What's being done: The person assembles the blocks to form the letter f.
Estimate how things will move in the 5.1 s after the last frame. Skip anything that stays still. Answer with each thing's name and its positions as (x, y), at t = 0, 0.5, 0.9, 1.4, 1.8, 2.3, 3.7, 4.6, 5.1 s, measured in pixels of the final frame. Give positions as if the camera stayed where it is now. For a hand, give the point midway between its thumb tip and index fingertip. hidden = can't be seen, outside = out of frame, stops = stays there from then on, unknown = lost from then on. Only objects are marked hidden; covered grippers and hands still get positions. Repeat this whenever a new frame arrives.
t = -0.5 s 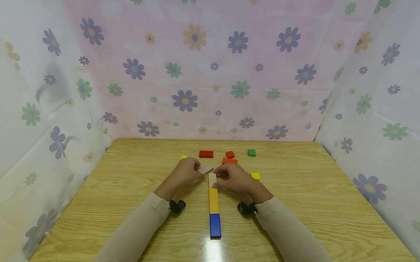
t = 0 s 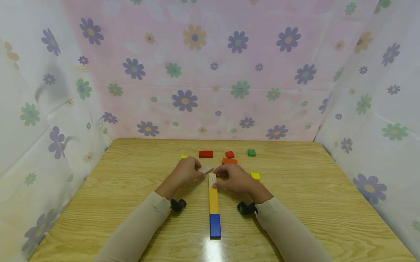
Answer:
plain pale wooden rectangular block: (205, 170) (205, 170) (204, 170) (201, 169) (199, 168) (196, 168) (198, 176) stops
left hand: (207, 174) (207, 174) (206, 173) (202, 171) (200, 171) (196, 171) (198, 177) stops

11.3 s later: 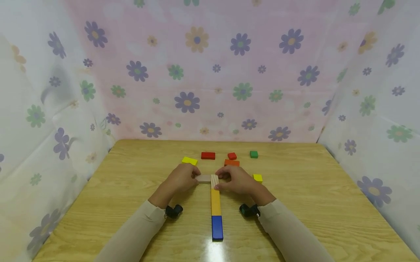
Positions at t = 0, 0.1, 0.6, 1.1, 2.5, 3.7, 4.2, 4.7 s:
right hand: (218, 182) (218, 183) (218, 183) (218, 183) (221, 174) (237, 166) stops

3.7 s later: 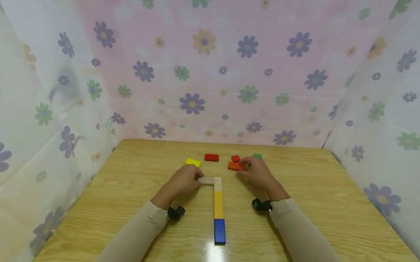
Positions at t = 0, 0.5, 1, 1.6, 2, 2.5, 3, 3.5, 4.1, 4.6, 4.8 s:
orange rectangular block: (236, 167) (235, 166) (236, 167) (236, 167) (236, 168) (236, 169) (234, 172) (234, 175) (232, 180) stops
right hand: (241, 169) (242, 169) (243, 168) (243, 169) (243, 169) (244, 170) (243, 174) (242, 178) (240, 181) stops

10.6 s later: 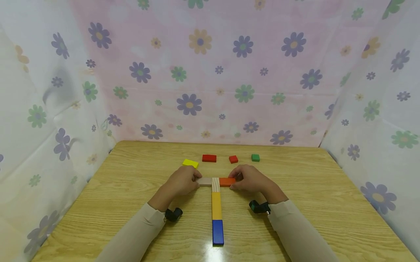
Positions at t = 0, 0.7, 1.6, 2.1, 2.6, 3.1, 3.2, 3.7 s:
left hand: (204, 182) (205, 182) (201, 170) (199, 167) stops

